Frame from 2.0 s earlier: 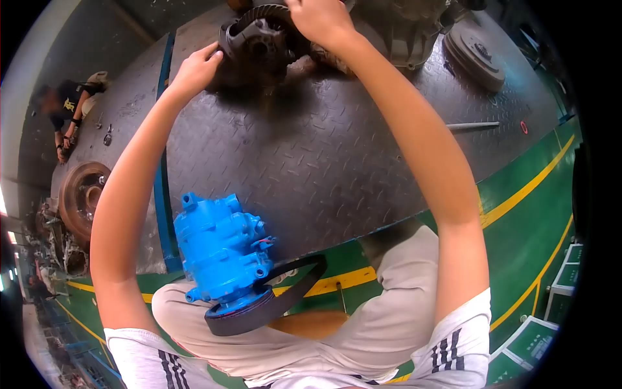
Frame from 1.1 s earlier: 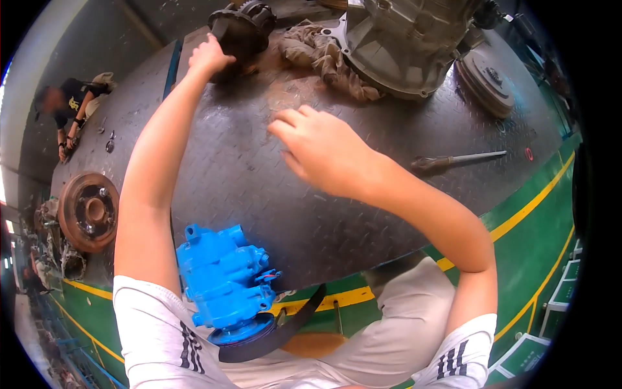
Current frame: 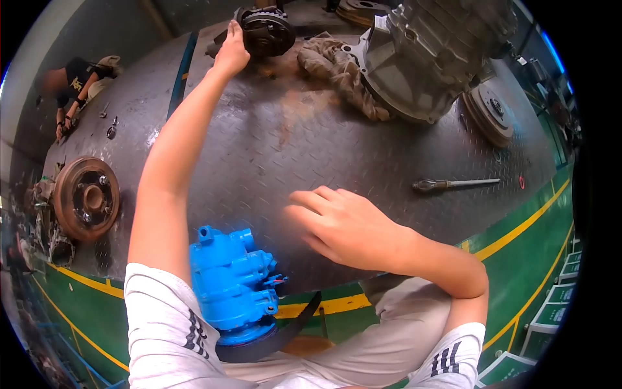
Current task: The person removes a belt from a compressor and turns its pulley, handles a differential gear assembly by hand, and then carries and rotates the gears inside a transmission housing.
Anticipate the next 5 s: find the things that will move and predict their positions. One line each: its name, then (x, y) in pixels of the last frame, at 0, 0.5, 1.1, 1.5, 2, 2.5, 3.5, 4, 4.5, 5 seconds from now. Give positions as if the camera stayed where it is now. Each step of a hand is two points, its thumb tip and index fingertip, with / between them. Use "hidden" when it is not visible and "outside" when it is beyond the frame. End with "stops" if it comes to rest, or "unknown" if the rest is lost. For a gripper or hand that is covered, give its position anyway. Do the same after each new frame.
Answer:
dark metal differential gear assembly: (259, 34) (257, 31) (245, 33) (228, 61) stops
blue compressor with red pulley: (233, 284) (233, 284) (233, 284) (233, 284) (233, 284) (228, 283) (234, 277) (248, 265) (269, 254) (253, 256)
black rubber drive belt: (275, 337) (275, 337) (275, 337) (275, 337) (275, 337) (260, 333) (257, 334) (273, 315) (268, 305) (280, 321)
left hand: (242, 50)/(233, 20) (252, 40)/(233, 21) (266, 42)/(246, 15) (202, 344)/(156, 292) (234, 354)/(187, 315) (200, 342)/(195, 307) (229, 347)/(187, 315) (241, 332)/(210, 306) (222, 315)/(216, 302) (237, 328)/(215, 309)
right hand: (312, 234)/(300, 216) (306, 248)/(284, 222) (301, 267)/(272, 235) (291, 345)/(255, 296) (283, 341)/(249, 313) (275, 343)/(263, 295) (284, 303)/(293, 294) (294, 294)/(307, 286) (293, 291)/(312, 283) (258, 291)/(279, 279)

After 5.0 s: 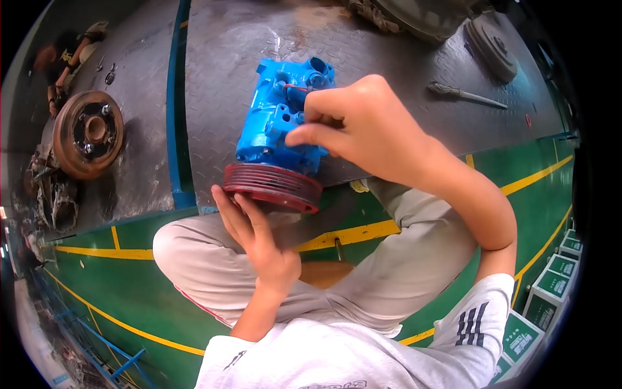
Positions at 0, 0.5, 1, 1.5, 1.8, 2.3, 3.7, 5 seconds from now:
blue compressor with red pulley: (284, 126) (298, 139) (304, 142) (285, 124) (273, 117) (265, 74) (258, 66) (262, 62)
black rubber drive belt: (311, 220) (302, 219) (308, 226) (298, 212) (274, 213) (267, 206) (92, 67) (87, 139)
left hand: (266, 224)/(242, 186) (264, 207)/(234, 174) (283, 220)/(246, 183) (261, 201)/(236, 167) (227, 189)/(215, 154) (219, 146)/(197, 102) (51, 94)/(54, 91) (55, 187)/(49, 186)
right hand: (302, 137)/(324, 124) (329, 126)/(316, 80) (367, 158)/(325, 82) (329, 129)/(314, 53) (312, 123)/(306, 51) (273, 26)/(294, 30) (249, 47)/(263, 14) (255, 29)/(268, 13)

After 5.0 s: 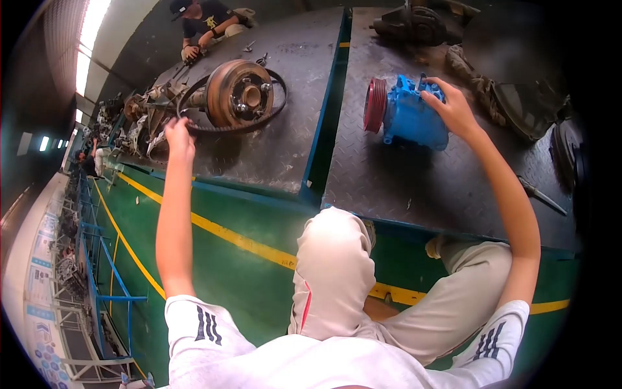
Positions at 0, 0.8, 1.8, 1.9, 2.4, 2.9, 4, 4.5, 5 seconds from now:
blue compressor with red pulley: (410, 115) (414, 115) (421, 136) (422, 138) (413, 152) (410, 157) (423, 164) (424, 166) (421, 160)
black rubber drive belt: (233, 100) (254, 108) stops
left hand: (185, 118)/(177, 115) (391, 115)/(385, 74) (385, 93)/(392, 110) (384, 95)/(391, 110) (376, 113)/(380, 125) (376, 114)/(384, 116) (393, 137)/(391, 128) (389, 153)/(399, 120) (389, 125)/(392, 117)
right hand: (423, 92)/(428, 81) (425, 96)/(428, 82) (438, 153)/(445, 116) (445, 144)/(443, 116) (435, 141)/(432, 123) (432, 169)/(433, 136) (469, 172)/(472, 161) (472, 172)/(472, 159) (462, 153)/(462, 147)

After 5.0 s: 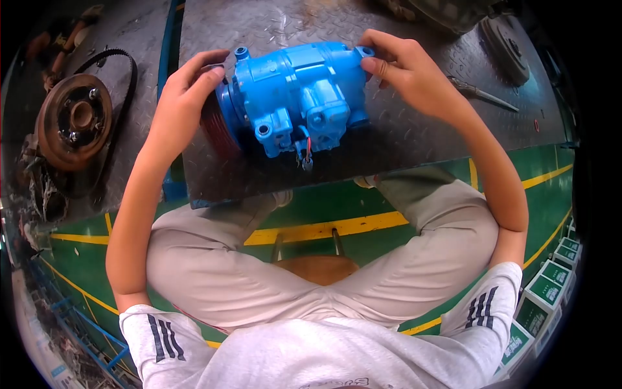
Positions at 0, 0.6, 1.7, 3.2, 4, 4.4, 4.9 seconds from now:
blue compressor with red pulley: (292, 97) (291, 79) (277, 37) (281, 15) (302, 55) (312, 69) (322, 80)
left hand: (218, 70)/(228, 55) (208, 49)/(229, 47) (200, 7)/(212, 1) outside (219, 25)/(237, 26) (241, 15)/(255, 32) (309, 29)/(292, 3)
right hand: (360, 65)/(358, 56) (345, 18)/(338, 9) (323, 0)/(337, 16) outside outside/(315, 4) (304, 7)/(318, 18) (307, 22)/(298, 12)

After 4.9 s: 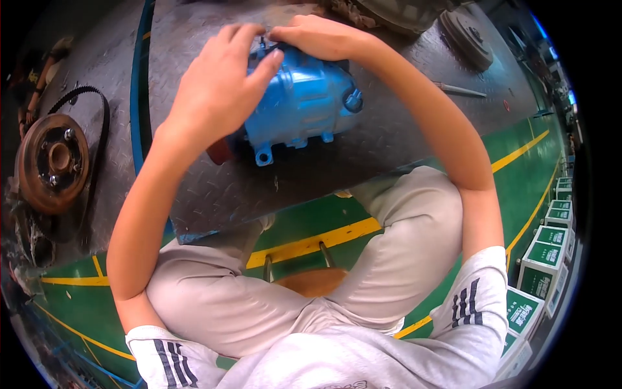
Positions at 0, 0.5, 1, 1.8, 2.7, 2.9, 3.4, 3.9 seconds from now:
left hand: (273, 55)/(255, 29) (281, 79)/(271, 48) (285, 79)/(247, 35) (283, 83)/(246, 43) (283, 82)/(271, 54) (286, 79)/(273, 55) (285, 83)/(272, 51) (200, 75)/(229, 94)
right hand: (270, 46)/(261, 36) (342, 74)/(341, 62) (314, 55)/(318, 36) (273, 24)/(276, 35) (263, 36)/(266, 38) (263, 29)/(265, 31) (266, 28)/(274, 39) (319, 29)/(319, 52)

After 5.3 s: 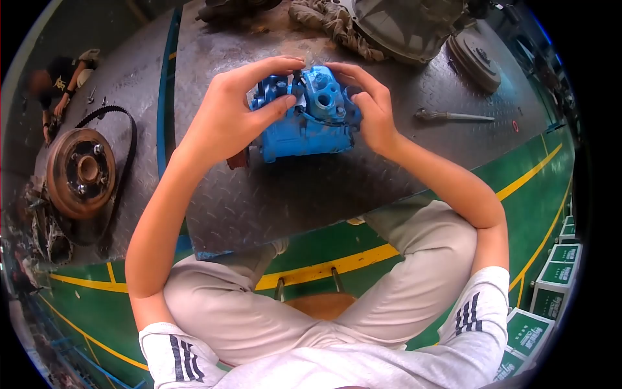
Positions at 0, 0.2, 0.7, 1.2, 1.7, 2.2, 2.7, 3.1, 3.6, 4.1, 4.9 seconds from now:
blue compressor with red pulley: (296, 119) (297, 117) (295, 117) (297, 117) (297, 118) (298, 118) (289, 122) (279, 123) stops
left hand: (291, 102)/(303, 62) (291, 101)/(303, 71) (291, 97)/(306, 64) (292, 103)/(299, 53) (292, 95)/(293, 55) (292, 98)/(298, 69) (281, 94)/(290, 64) (282, 93)/(297, 67) (285, 97)/(295, 80) (282, 95)/(292, 81) (285, 100)/(294, 80)
right hand: (357, 95)/(331, 68) (356, 95)/(330, 67) (357, 97)/(330, 67) (358, 102)/(330, 70) (359, 103)/(330, 71) (359, 102)/(329, 69) (334, 114)/(302, 86) (325, 114)/(302, 82) (321, 117)/(298, 84) (329, 120)/(294, 86) (329, 121)/(299, 93)

